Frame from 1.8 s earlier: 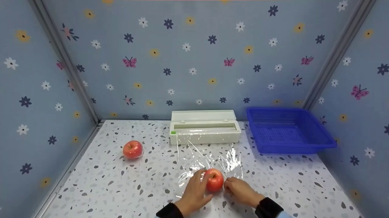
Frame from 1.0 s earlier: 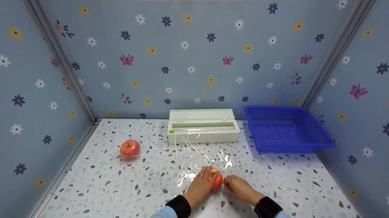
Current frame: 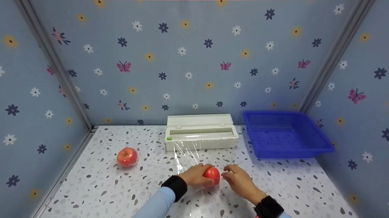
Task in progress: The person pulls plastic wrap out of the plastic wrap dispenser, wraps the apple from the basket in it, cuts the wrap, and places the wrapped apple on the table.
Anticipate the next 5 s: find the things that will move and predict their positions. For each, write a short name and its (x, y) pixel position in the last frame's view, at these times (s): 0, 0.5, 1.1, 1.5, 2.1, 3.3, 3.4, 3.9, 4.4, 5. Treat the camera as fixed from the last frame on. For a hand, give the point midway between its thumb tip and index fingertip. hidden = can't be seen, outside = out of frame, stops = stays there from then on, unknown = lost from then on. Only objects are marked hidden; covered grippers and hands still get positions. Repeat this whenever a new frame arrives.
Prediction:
red apple: (211, 177) (209, 173) (208, 171) (205, 168) (205, 167) (203, 163) (202, 163) (203, 162) (204, 161) (202, 154)
clear plastic wrap sheet: (201, 161) (203, 158) (204, 156) (203, 153) (200, 158) (193, 159) (194, 159) (199, 156) (204, 151) (206, 150)
left hand: (209, 171) (208, 164) (204, 158) (201, 157) (182, 174) (168, 155) (168, 154) (189, 155) (201, 158) (201, 150)
right hand: (218, 174) (212, 178) (206, 169) (203, 165) (202, 164) (198, 161) (198, 161) (199, 159) (199, 156) (201, 154)

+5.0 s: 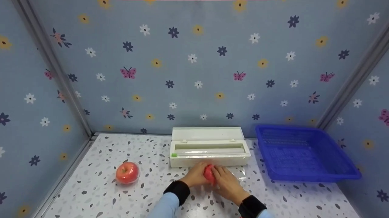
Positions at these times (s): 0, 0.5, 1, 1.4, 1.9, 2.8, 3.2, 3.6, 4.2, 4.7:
red apple: (210, 174) (209, 170) (209, 169) (210, 168) stops
clear plastic wrap sheet: (215, 169) (213, 165) (211, 164) (211, 163) stops
left hand: (209, 169) (208, 167) (207, 164) (207, 163) (210, 162) (208, 163) stops
right hand: (209, 174) (208, 167) (206, 167) (207, 164) (207, 164) (208, 162) stops

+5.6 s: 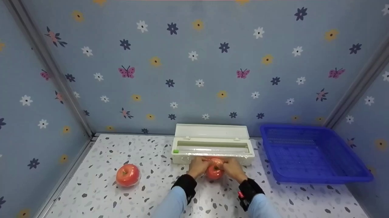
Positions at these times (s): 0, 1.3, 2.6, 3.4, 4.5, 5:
red apple: (215, 169) (215, 170) (210, 175) (208, 174) (202, 169) (202, 169)
clear plastic wrap sheet: (215, 163) (215, 166) (208, 173) (203, 170) (185, 155) (185, 155)
left hand: (208, 161) (213, 166) (204, 161) (179, 147) (177, 150) (174, 149)
right hand: (214, 159) (212, 160) (211, 162) (209, 158) (174, 149) (171, 151)

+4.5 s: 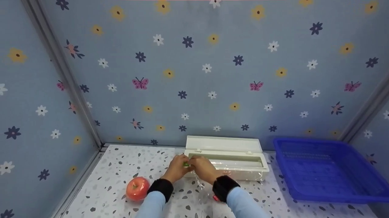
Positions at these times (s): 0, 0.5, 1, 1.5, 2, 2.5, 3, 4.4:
clear plastic wrap sheet: (222, 174) (222, 174) (222, 174) (222, 174) (222, 174) (210, 182) (207, 186) (230, 189)
right hand: (186, 162) (182, 164) (184, 163) (196, 162) (199, 162) (199, 162) (196, 162) (223, 164)

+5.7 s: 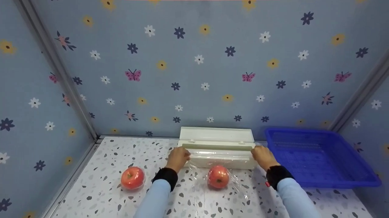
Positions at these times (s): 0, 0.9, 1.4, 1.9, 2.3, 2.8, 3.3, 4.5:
red apple: (218, 177) (219, 178) (218, 178) (216, 184) (216, 191) (219, 208) outside outside
clear plastic wrap sheet: (218, 172) (218, 172) (218, 171) (218, 177) (213, 183) (217, 203) (220, 213) (222, 216)
left hand: (186, 153) (187, 154) (188, 151) (212, 176) (212, 186) (214, 203) (216, 213) (217, 217)
right hand: (250, 155) (218, 172) (215, 172) (213, 175) (213, 182) (218, 190) (223, 199) (219, 202)

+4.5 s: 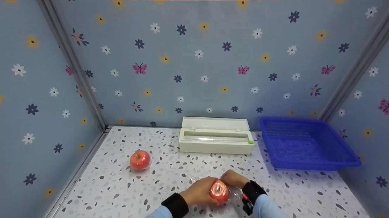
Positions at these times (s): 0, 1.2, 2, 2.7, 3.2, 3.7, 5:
red apple: (219, 192) (218, 189) (212, 173) (219, 173) (220, 174) (227, 170) (230, 172)
clear plastic wrap sheet: (219, 191) (218, 188) (213, 173) (220, 171) (222, 172) (227, 170) (230, 172)
left hand: (215, 190) (214, 185) (208, 170) (214, 169) (210, 162) (202, 169) (205, 171)
right hand: (217, 179) (212, 173) (231, 158) (216, 166) (219, 166) (225, 163) (229, 165)

